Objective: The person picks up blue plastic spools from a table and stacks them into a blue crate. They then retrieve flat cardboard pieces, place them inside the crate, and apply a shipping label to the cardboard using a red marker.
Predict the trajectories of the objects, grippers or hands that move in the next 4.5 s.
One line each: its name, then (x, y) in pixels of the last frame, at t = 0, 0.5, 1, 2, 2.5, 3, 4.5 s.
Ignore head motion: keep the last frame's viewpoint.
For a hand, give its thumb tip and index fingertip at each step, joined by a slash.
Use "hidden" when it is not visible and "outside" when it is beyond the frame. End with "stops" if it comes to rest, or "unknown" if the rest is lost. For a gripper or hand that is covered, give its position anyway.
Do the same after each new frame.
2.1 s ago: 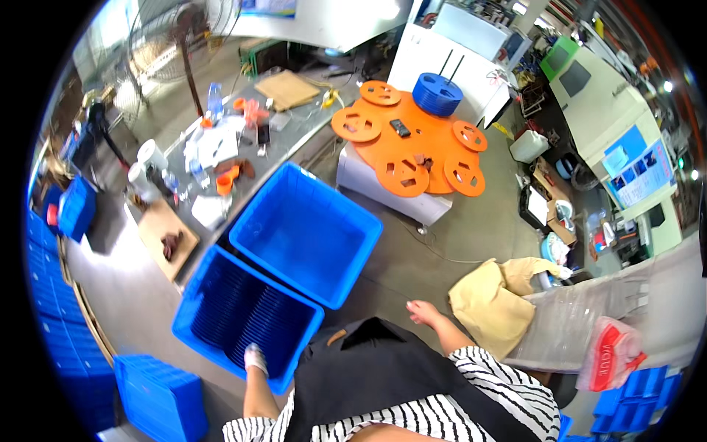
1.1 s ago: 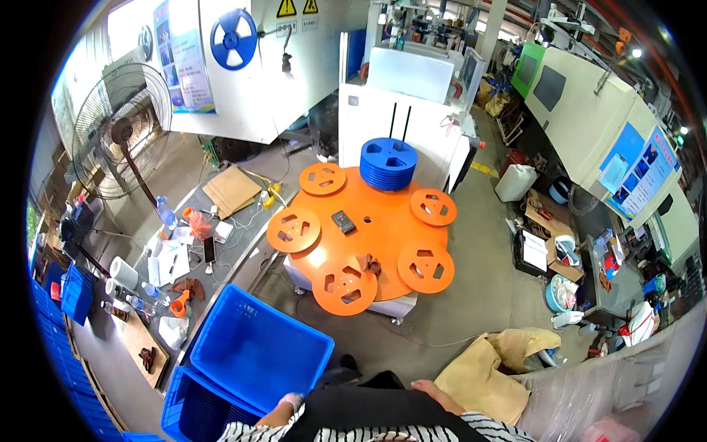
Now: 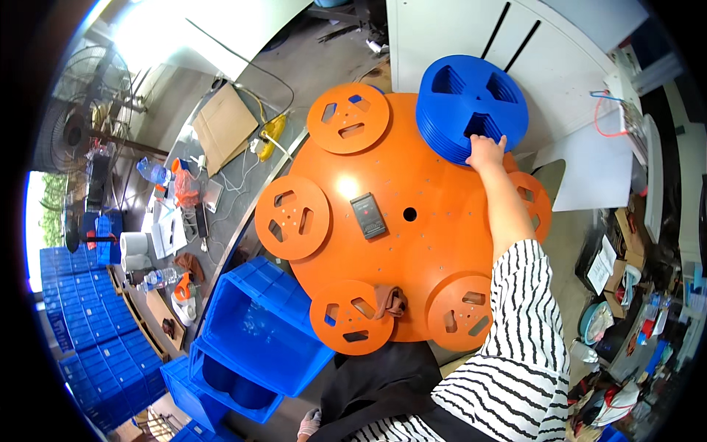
blue plastic spool: (474, 98) (462, 153) (293, 380) outside outside outside outside
blue plastic spool: hidden (460, 158) (305, 366) outside outside outside outside
blue plastic spool: hidden (457, 163) (311, 364) outside outside outside outside
left hand: (318, 412)/(316, 408) (323, 408)/(321, 403) (323, 408)/(321, 402) outside outside outside outside
right hand: (471, 161)/(476, 141) (441, 203)/(448, 190) (367, 370)/(352, 364) outside outside outside outside

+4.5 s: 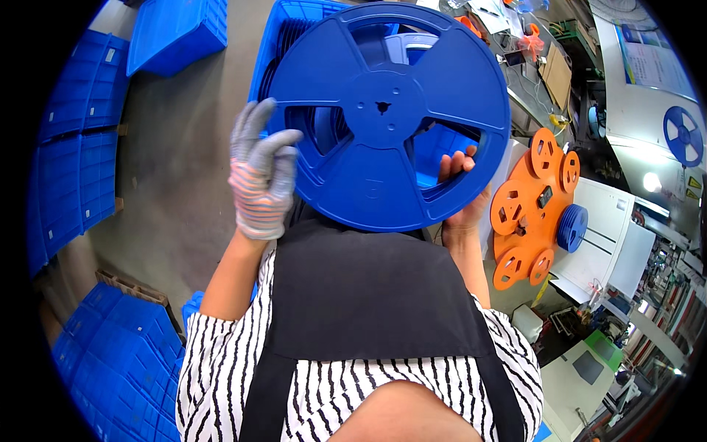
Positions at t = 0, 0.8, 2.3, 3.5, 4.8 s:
blue plastic spool: (386, 113) (384, 126) (404, 107) (368, 94) (383, 357)
blue plastic spool: (387, 117) (385, 127) (408, 108) (451, 195) (350, 360)
blue plastic spool: (389, 120) (387, 129) (410, 111) (452, 204) (348, 361)
left hand: (291, 146)/(295, 133) (375, 199)/(392, 141) (310, 149)/(335, 131) (307, 98)/(321, 95) (409, 359)/(407, 358)
right hand: (489, 164)/(471, 149) (486, 179)/(466, 161) (505, 148)/(484, 132) (471, 224)/(455, 211) (346, 354)/(345, 351)

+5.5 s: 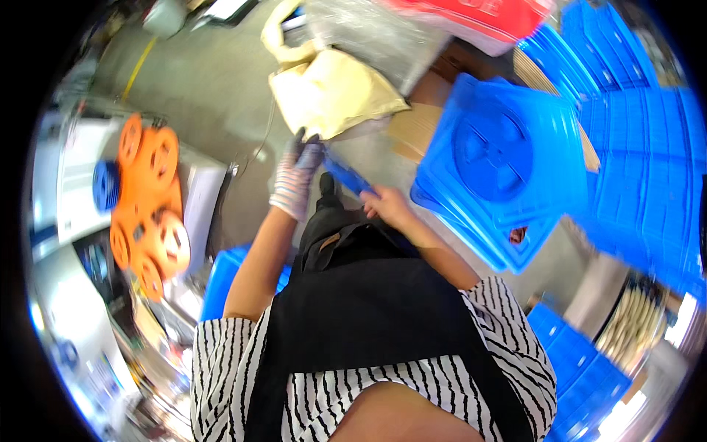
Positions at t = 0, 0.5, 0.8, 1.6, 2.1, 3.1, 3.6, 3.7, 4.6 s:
blue plastic spool: (346, 175) (262, 232) (246, 324) (263, 388) (263, 394) (299, 441) (307, 441) (308, 441) (319, 440)
blue plastic spool: (349, 177) (268, 231) (250, 323) (265, 387) (263, 393) (252, 394) (250, 380) (249, 377) (244, 393)
left hand: (313, 149)/(304, 134) (282, 351)/(276, 345) (302, 382)/(296, 376) (313, 415)/(306, 417) (312, 419)/(304, 428) outside/(291, 431) outside/(302, 436) outside/(304, 438) outside/(312, 431)
right hand: (358, 196)/(360, 199) (342, 176)/(312, 192) (272, 288)/(261, 297) (246, 387)/(251, 384) (252, 398)/(254, 392) (252, 411)/(251, 387) (242, 394)/(242, 377) (241, 391)/(238, 378) (236, 399)/(236, 398)

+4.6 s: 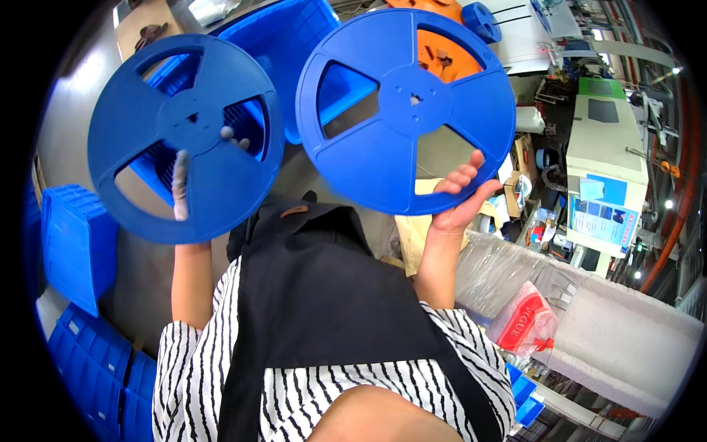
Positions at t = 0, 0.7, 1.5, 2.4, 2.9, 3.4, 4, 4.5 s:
blue plastic spool: (188, 130) (200, 122) (243, 115) (179, 243) (146, 194) (130, 180) (142, 178) (146, 156)
blue plastic spool: (411, 106) (369, 87) (243, 105) (185, 230) (154, 183) (138, 172) (151, 170) (151, 149)
left hand: (183, 152)/(221, 124) (211, 142)/(231, 119) (226, 157)/(270, 121) (190, 232)/(186, 226) (149, 180)/(149, 179) (129, 166)/(132, 166) (135, 171)/(146, 168) (171, 225)/(185, 227)
right hand: (502, 189)/(476, 153) (506, 173)/(462, 138) (239, 246)/(217, 169) (348, 187)/(345, 188) (326, 195)/(325, 195) (329, 204)/(330, 204) (325, 204)/(326, 204) (326, 194)/(326, 193)

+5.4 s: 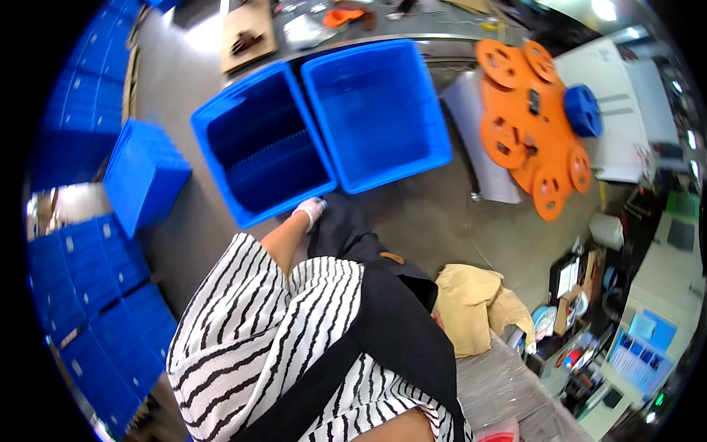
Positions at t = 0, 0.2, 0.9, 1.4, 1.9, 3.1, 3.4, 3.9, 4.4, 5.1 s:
blue plastic spool: (587, 110) (587, 110) (587, 110) (587, 110) (579, 96) (545, 94) (490, 92) (372, 158) (276, 185) (218, 163)
left hand: (329, 198)/(326, 199) (377, 194)/(372, 188) (426, 136)/(421, 136) (439, 165)/(428, 164) (466, 164)/(452, 164) (445, 190)/(438, 186) (403, 257)/(397, 253) (399, 303)/(394, 301) (334, 302)/(328, 301) (199, 156)/(176, 140)
right hand: (435, 305)/(432, 305) (441, 303)/(438, 304) (499, 226)/(495, 227) (538, 136)/(543, 137) (570, 113)/(575, 108) (545, 138)/(548, 130) (505, 154)/(506, 143) (435, 193)/(426, 185) (330, 117)/(319, 128) (260, 109)/(248, 116)

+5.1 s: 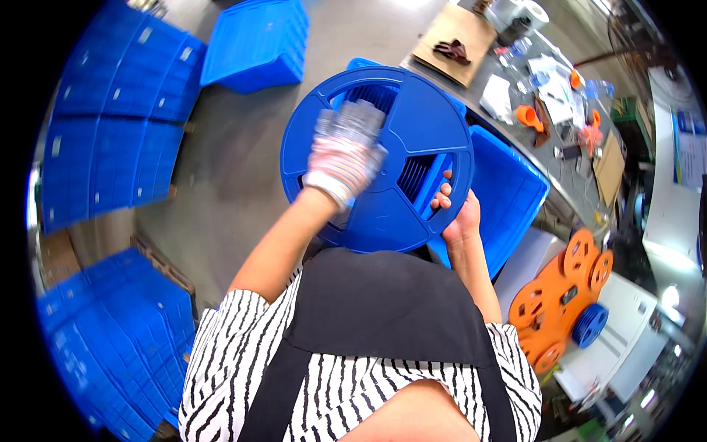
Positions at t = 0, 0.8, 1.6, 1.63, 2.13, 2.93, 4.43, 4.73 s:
blue plastic spool: (377, 158) (378, 133) (296, 129) (300, 126) (327, 112) (347, 103) hidden hidden
blue crate of spools: (392, 138) (392, 138) (392, 138) (392, 138) (392, 138) (384, 142) (322, 162) (322, 162)
left hand: (384, 153)/(380, 112) (363, 140)/(354, 126) (309, 124)/(317, 128) (312, 121)/(320, 125) (333, 108)/(336, 110) (329, 138)/(323, 125) (279, 233)/(274, 221) (283, 229)/(285, 220)
right hand: (458, 179)/(445, 171) (417, 137)/(397, 133) (350, 114)/(351, 98) (351, 115)/(352, 99) (359, 118)/(359, 105) (382, 219)/(392, 198) (339, 255)/(347, 237) (343, 329)/(351, 330)

